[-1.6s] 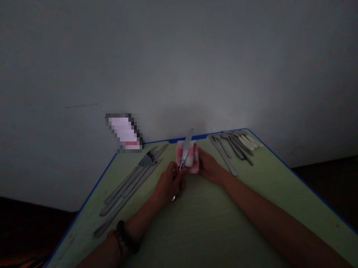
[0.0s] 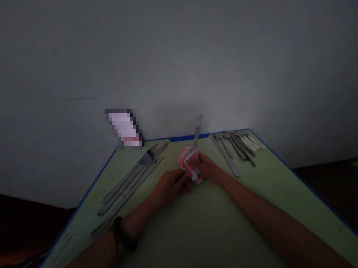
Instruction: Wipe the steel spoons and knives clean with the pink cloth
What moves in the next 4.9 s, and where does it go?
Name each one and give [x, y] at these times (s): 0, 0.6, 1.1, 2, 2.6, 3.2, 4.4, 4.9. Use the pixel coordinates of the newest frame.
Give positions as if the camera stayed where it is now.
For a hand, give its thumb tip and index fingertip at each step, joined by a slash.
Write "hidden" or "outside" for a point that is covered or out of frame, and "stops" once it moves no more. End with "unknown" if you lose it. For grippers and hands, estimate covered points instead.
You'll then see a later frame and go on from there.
steel table knife: [193, 152] [194, 155] [194, 153] [193, 152] [194, 152] [193, 153] [196, 164] [191, 165]
pink and white cloth: [190, 163] [192, 161] [190, 163] [191, 164] [190, 165] [190, 165] [195, 158] [193, 158]
left hand: [191, 175]/[191, 187] [190, 173]/[189, 185] [189, 172]/[189, 185] [191, 174]/[188, 189] [186, 170]/[188, 189] [190, 172]/[187, 192] [193, 186]/[187, 199] [191, 175]/[187, 186]
right hand: [190, 158]/[188, 163] [192, 157]/[189, 159] [189, 164]/[187, 163] [189, 164]/[188, 163] [188, 168]/[186, 163] [189, 167]/[187, 163] [197, 149]/[196, 153] [196, 151]/[193, 156]

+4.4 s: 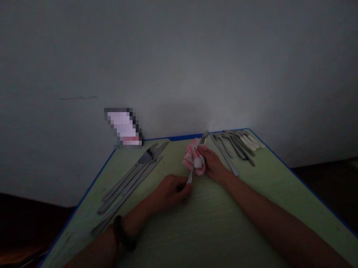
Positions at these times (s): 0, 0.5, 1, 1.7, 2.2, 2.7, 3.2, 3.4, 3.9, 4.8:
steel table knife: [195, 163] [191, 164] [187, 167] [187, 174] [188, 169] [193, 164] [191, 160] [192, 160] [195, 169] [191, 160]
pink and white cloth: [195, 157] [193, 157] [191, 163] [193, 161] [192, 161] [197, 153] [194, 155] [196, 154] [201, 153] [197, 155]
left hand: [193, 185]/[186, 198] [191, 174]/[187, 185] [190, 174]/[186, 187] [192, 180]/[183, 193] [192, 177]/[189, 189] [190, 177]/[192, 165] [188, 173]/[186, 160] [189, 173]/[189, 164] [194, 181]/[190, 186] [186, 176]/[188, 165]
right hand: [197, 148]/[196, 153] [196, 150]/[193, 155] [192, 156]/[190, 159] [194, 152]/[191, 157] [194, 151]/[191, 157] [204, 141]/[196, 145] [199, 145]/[196, 149] [200, 145]/[195, 148] [207, 141]/[200, 145] [202, 143]/[195, 149]

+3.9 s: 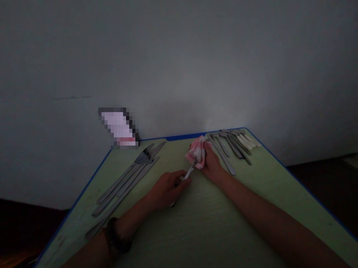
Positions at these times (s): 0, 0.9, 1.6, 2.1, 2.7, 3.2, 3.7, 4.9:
steel table knife: [192, 168] [188, 159] [187, 161] [190, 161] [193, 152] [191, 157] [191, 156] [189, 160]
pink and white cloth: [197, 153] [194, 154] [192, 156] [194, 157] [189, 159] stops
left hand: [191, 181]/[187, 186] [183, 176]/[185, 165] [180, 173]/[184, 163] [186, 177]/[191, 166] [187, 173]/[186, 177] [188, 174]/[187, 178] [185, 171]/[187, 176] [187, 173]/[182, 186]
right hand: [203, 141]/[197, 144] [198, 143]/[192, 148] [197, 145]/[192, 148] [198, 146]/[190, 149] [192, 150]/[182, 156] [192, 149]/[187, 154] [191, 150]/[187, 156] [188, 152]/[188, 156]

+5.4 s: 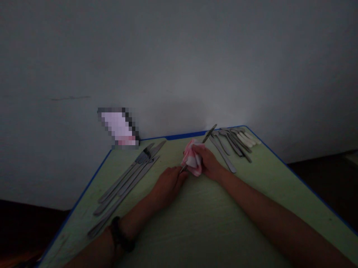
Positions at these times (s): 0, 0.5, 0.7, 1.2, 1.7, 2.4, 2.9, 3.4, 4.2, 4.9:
steel table knife: [192, 157] [192, 156] [192, 156] [191, 157] [191, 158] [190, 159] [188, 161] [185, 160] stops
pink and white cloth: [193, 157] [191, 159] [191, 159] [191, 159] [191, 160] [190, 158] [188, 162] [186, 160] [183, 162] [183, 164]
right hand: [193, 146]/[191, 152] [190, 150]/[188, 155] [191, 150]/[190, 154] [192, 150]/[189, 154] [190, 152]/[189, 158] [192, 148]/[191, 154] [187, 151]/[188, 160] [183, 149]/[184, 158] [182, 151]/[183, 161] [182, 153]/[182, 163]

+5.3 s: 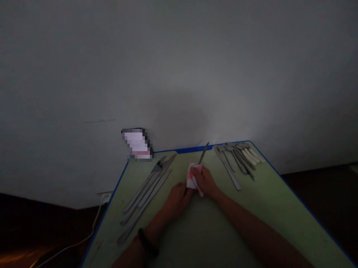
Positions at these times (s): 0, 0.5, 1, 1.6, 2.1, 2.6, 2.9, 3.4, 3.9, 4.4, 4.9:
steel table knife: [194, 175] [194, 172] [196, 173] [195, 173] [196, 173] [197, 172] [196, 171] [194, 168] stops
pink and white cloth: [194, 177] [194, 176] [196, 175] [195, 175] [195, 175] [196, 174] [196, 174] [199, 167] [199, 171] [196, 173] [195, 171]
left hand: [192, 188]/[192, 196] [193, 188]/[192, 195] [193, 186]/[194, 195] [193, 188]/[193, 195] [193, 186]/[195, 193] [193, 184]/[194, 194] [190, 181]/[190, 193] [190, 178]/[188, 191] [192, 180]/[191, 191] [191, 180]/[191, 187] [189, 178]/[189, 186]
right hand: [193, 168]/[193, 175] [193, 167]/[193, 175] [195, 165]/[195, 173] [194, 166]/[193, 175] [196, 164]/[195, 172] [197, 163]/[197, 171] [195, 168]/[194, 174] [209, 155]/[198, 158] [203, 159]/[198, 164] [193, 175]/[195, 170] [202, 165]/[198, 163]

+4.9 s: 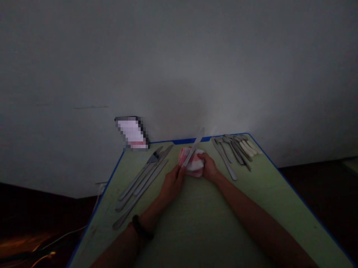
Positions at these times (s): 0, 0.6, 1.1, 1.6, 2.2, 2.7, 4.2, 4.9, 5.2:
right hand: [198, 156]/[194, 154] [196, 154]/[195, 152] [197, 159]/[197, 157] [194, 158]/[193, 158] [200, 152]/[198, 151] [195, 155]/[191, 155] [192, 154]/[189, 154] [190, 160]/[189, 159] [189, 161]/[188, 159]

